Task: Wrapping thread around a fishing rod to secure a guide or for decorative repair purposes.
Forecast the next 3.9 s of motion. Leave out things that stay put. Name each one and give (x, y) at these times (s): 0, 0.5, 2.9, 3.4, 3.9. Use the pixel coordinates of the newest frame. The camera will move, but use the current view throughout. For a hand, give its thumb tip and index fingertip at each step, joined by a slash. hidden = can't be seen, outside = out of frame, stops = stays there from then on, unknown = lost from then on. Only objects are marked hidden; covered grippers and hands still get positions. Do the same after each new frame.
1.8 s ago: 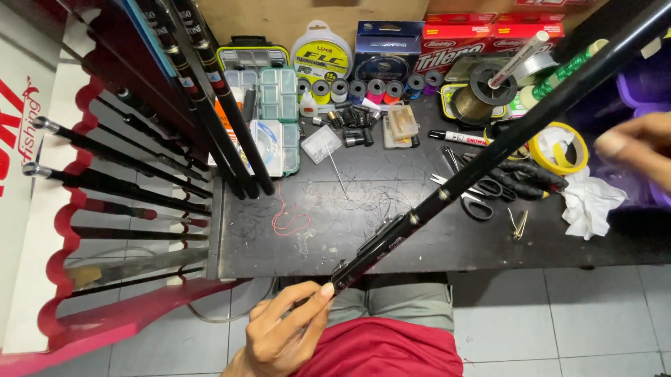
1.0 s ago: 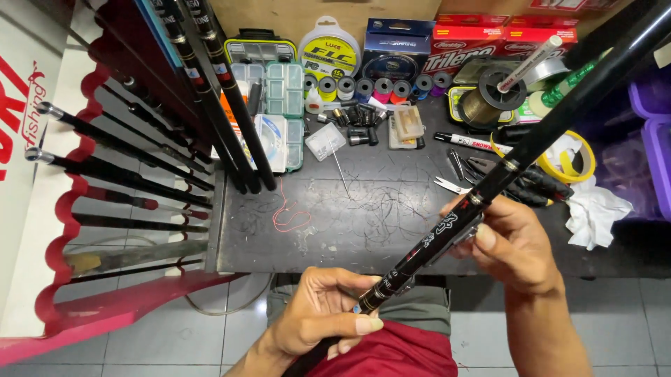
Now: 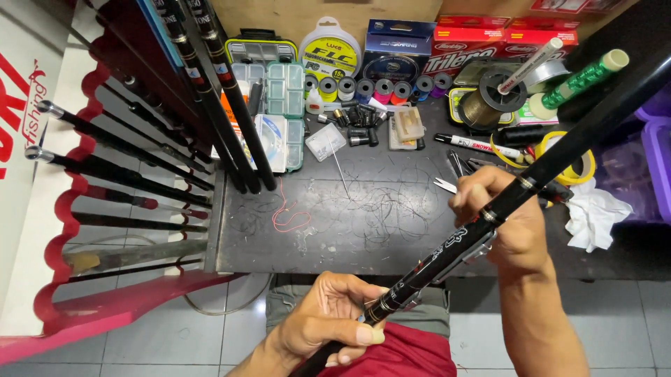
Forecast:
black fishing rod with metal reel seat: (490, 216) (452, 182) (420, 244) (446, 278) (449, 180)
left hand: (370, 338)/(382, 294) (362, 302)/(358, 270) (313, 310)/(319, 304) (307, 326)/(325, 325) (340, 292)/(332, 278)
right hand: (471, 193)/(463, 208) (509, 269)/(500, 269) unknown

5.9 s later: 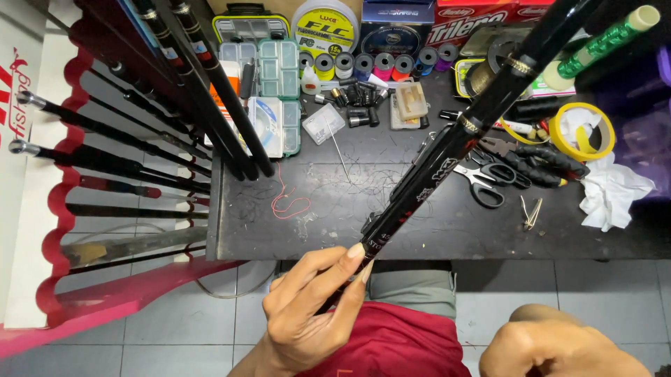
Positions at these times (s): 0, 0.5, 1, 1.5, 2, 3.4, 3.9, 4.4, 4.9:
black fishing rod with metal reel seat: (468, 127) (472, 118) (472, 111) (480, 103) (480, 97) (504, 95) (492, 91) stops
thin wrapping thread: hidden hidden hidden hidden hidden (419, 243) (440, 238) stops
left hand: (364, 264)/(355, 252) (366, 261)/(355, 248) (363, 260)/(351, 246) (370, 249)/(363, 232) (369, 241)/(366, 226) (386, 240)/(382, 227) (387, 254)/(376, 222) (384, 259)/(380, 220) (394, 241)/(372, 217)
right hand: outside (502, 360)/outside unknown

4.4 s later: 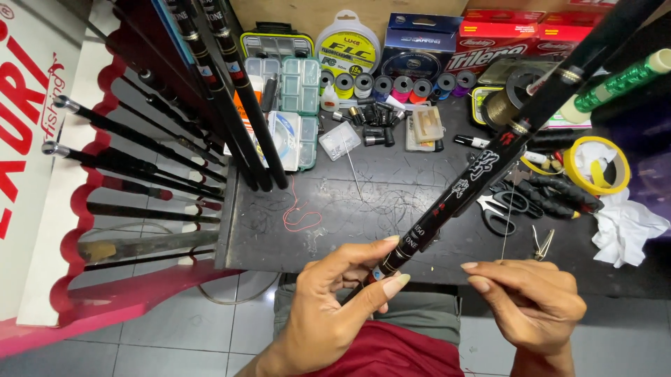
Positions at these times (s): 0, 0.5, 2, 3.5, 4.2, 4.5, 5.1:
black fishing rod with metal reel seat: (518, 129) (521, 129) (532, 141) (523, 135) (510, 131) (501, 124) (519, 132)
left hand: (400, 284)/(398, 245) (410, 266)/(389, 241) (413, 269)/(413, 255) (414, 259)/(400, 248) (406, 261)/(399, 245) (399, 247)/(387, 234) (409, 264)/(411, 247)

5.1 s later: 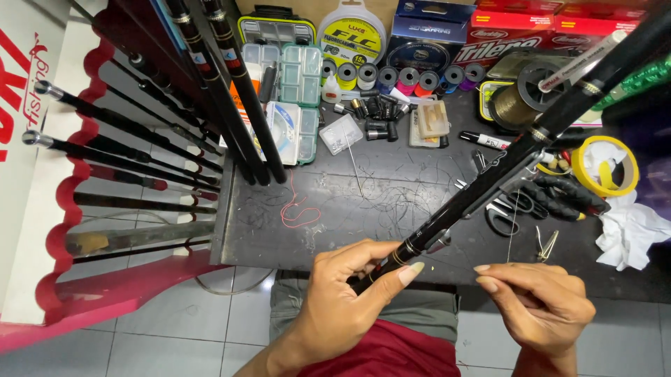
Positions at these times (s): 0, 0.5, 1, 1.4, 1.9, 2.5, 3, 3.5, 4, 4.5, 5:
black fishing rod with metal reel seat: (539, 135) (549, 139) (548, 152) (558, 156) (559, 152) (560, 146) (562, 148) (564, 152) (563, 154) (573, 161) (581, 160)
left hand: (414, 271)/(417, 253) (416, 268)/(403, 254) (418, 282)/(424, 268) (424, 275)/(407, 261) (427, 284)/(427, 270) (429, 277)/(425, 258) (432, 272)/(416, 260) (434, 279)/(435, 265) (436, 279)/(427, 266) (438, 286)/(441, 269) (440, 279)/(430, 262)
right hand: (482, 273)/(489, 270) (482, 278)/(489, 274) (478, 277)/(485, 274) (479, 276)/(485, 271) (479, 276)/(486, 272) (482, 272)/(486, 269) (480, 273)/(484, 269) (477, 272)/(480, 267) stops

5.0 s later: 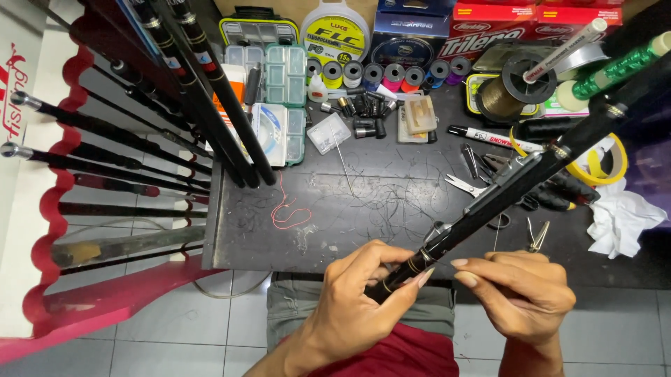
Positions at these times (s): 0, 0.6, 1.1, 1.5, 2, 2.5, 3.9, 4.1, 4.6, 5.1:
left hand: (424, 275)/(414, 258) (422, 276)/(415, 257) (424, 277)/(405, 260) (426, 282)/(413, 267) (421, 271)/(405, 252) (424, 276)/(417, 258) (431, 285)/(428, 263) (430, 285)/(435, 268) (432, 279)/(422, 266) (437, 280)/(435, 258)

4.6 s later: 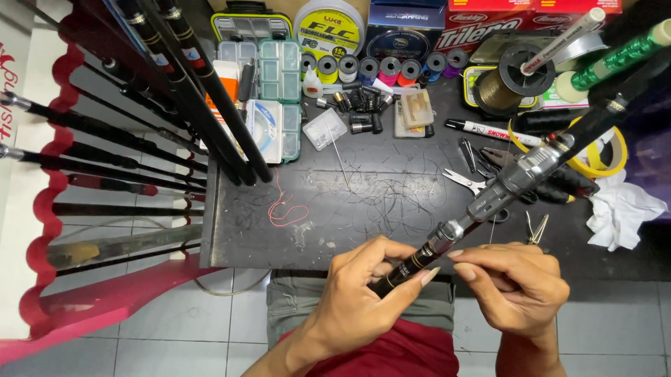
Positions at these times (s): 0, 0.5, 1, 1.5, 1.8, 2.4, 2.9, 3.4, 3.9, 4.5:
black fishing rod with metal reel seat: (561, 146) (563, 147) (557, 145) (523, 151) (474, 154) (461, 151) (471, 153) (476, 153) (474, 149) (480, 149)
thin wrapping thread: (446, 256) (447, 256) (448, 253) (435, 255) hidden hidden hidden (412, 280) (402, 271) (414, 266)
left hand: (427, 276)/(417, 263) (432, 277)/(429, 255) (425, 263)/(432, 248) (404, 268)/(418, 259) (384, 280)/(389, 273) (381, 286)/(380, 275) (386, 286)/(383, 274) (383, 281)/(386, 274) (373, 277)/(382, 271) (375, 276)/(388, 272)
right hand: (458, 264)/(459, 253) (457, 262)/(458, 256) (455, 258)/(458, 252) (457, 265)/(444, 251) (493, 195)/(482, 173) (443, 279)/(401, 245) (458, 250)/(441, 245) (431, 277)/(423, 292) (449, 268)/(405, 245) (437, 264)/(434, 265)

